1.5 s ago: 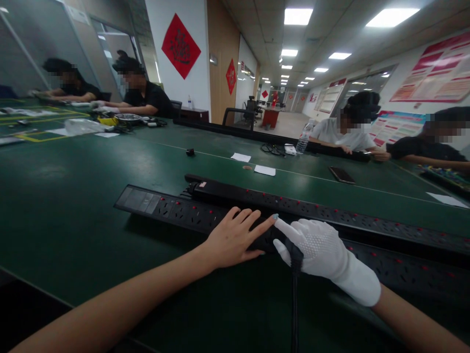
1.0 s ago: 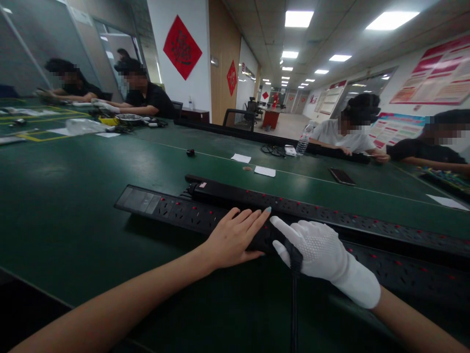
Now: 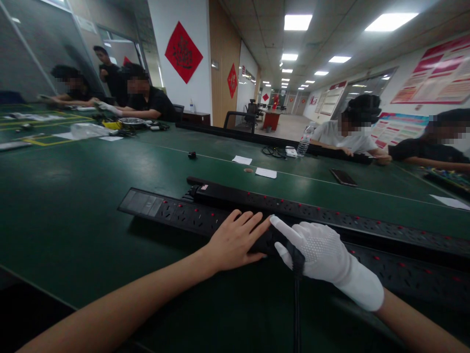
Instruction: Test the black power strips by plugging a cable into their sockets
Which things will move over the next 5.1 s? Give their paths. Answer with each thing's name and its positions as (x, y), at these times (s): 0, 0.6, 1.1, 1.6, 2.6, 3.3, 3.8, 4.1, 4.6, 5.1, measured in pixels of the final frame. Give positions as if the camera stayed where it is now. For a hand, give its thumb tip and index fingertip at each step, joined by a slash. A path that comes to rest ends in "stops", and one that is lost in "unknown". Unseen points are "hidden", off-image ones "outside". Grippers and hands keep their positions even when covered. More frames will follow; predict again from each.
black power strip with display: (269, 243) (268, 244) (269, 244) (268, 244) (277, 240) (267, 237) (263, 236) (260, 236) (253, 233) (253, 232)
black cable with plug: (297, 264) (296, 263) (297, 264) (296, 263) (332, 263) (292, 233) (275, 256) (275, 254) stops
left hand: (264, 253)/(271, 219) (264, 253)/(270, 219) (265, 254)/(270, 219) (265, 254)/(270, 220) (268, 257)/(261, 218) (267, 255)/(261, 217) (264, 251)/(262, 217) (263, 252)/(262, 218) (252, 251)/(258, 213) (253, 253)/(257, 213)
right hand: (281, 243)/(275, 217) (280, 244)/(275, 217) (281, 243)/(276, 218) (280, 243)/(275, 216) (310, 236)/(311, 229) (270, 221)/(273, 218) (266, 246)/(268, 230) (259, 240)/(269, 235) stops

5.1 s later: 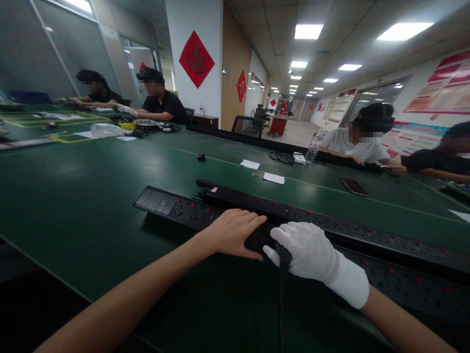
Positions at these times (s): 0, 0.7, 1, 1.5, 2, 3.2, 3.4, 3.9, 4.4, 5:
right hand: (270, 246)/(278, 242) (270, 246)/(275, 236) (270, 246)/(271, 228) stops

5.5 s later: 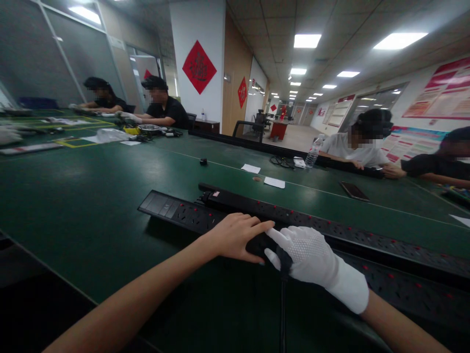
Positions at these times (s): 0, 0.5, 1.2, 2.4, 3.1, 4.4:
black power strip with display: (263, 243) (263, 243) (264, 239) (256, 231) (257, 232) (253, 238)
black cable with plug: (286, 266) (285, 264) (285, 261) (270, 231) (265, 243) (260, 255)
right hand: (271, 249)/(268, 231) (271, 248)/(269, 231) (273, 246)/(280, 240) (258, 223)/(266, 221) (257, 232)/(263, 228) (251, 239)/(254, 229)

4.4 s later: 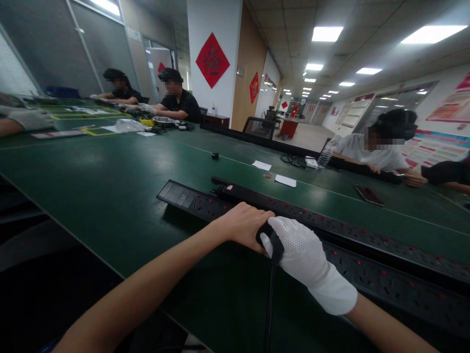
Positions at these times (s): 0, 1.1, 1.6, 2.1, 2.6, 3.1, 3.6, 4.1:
black cable with plug: (276, 249) (277, 249) (277, 249) (278, 248) (277, 248) (276, 247) (276, 248) (280, 237)
left hand: (270, 250)/(273, 220) (268, 250)/(280, 212) (268, 250)/(280, 213) (268, 249)/(279, 213) (268, 249)/(280, 213) (268, 249)/(279, 213) (268, 250)/(280, 213) (272, 240)/(264, 215)
right hand: (268, 233)/(269, 224) (268, 233)/(272, 226) (269, 234)/(272, 225) (269, 232)/(273, 226) (269, 233)/(273, 226) (269, 233)/(272, 224) (269, 234)/(272, 225) (274, 221)/(279, 219)

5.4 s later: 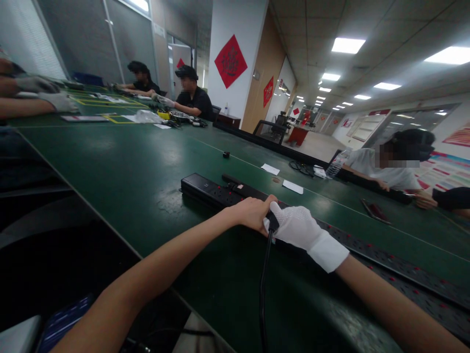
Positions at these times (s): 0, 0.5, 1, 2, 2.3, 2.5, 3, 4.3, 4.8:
black power strip with display: (270, 221) (264, 217) (264, 216) (273, 232) (270, 234) (271, 233) (272, 237) (270, 233) (269, 233)
black cable with plug: (272, 226) (272, 223) (274, 223) (292, 244) stops
left hand: (272, 237)/(275, 204) (264, 235)/(262, 210) (252, 223)/(253, 204) (269, 220)/(272, 225) (275, 222)/(267, 227) (277, 221)/(262, 225) (274, 217)/(258, 220) (269, 217)/(262, 223) (271, 215)/(270, 219)
right hand: (268, 221)/(272, 207) (264, 217)/(268, 211) (268, 228)/(274, 217) (279, 238)/(286, 236) (279, 236)/(284, 235) (279, 238)/(282, 233) stops

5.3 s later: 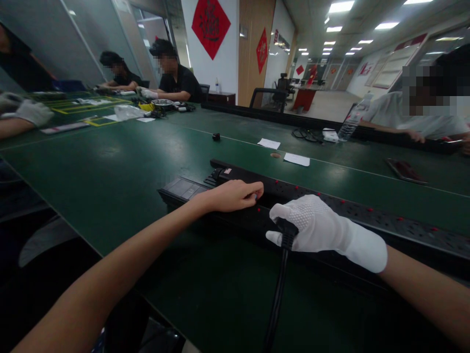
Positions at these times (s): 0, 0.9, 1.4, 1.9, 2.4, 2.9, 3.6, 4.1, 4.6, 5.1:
black power strip with display: (264, 223) (264, 222) (264, 222) (264, 222) (264, 222) (264, 223) (263, 221) (266, 223) (261, 224) (253, 223)
black cable with plug: (288, 234) (288, 234) (287, 234) (287, 235) (288, 235) (288, 235) (288, 233) (313, 191) (274, 215) (254, 224)
right hand: (274, 235)/(278, 222) (274, 234)/(279, 222) (274, 234)/(278, 222) (274, 235)/(279, 223) (275, 234)/(280, 223) (274, 234)/(279, 223) (274, 224)/(281, 216) (293, 178)/(296, 186) (257, 204)/(269, 204) (247, 209)/(256, 203)

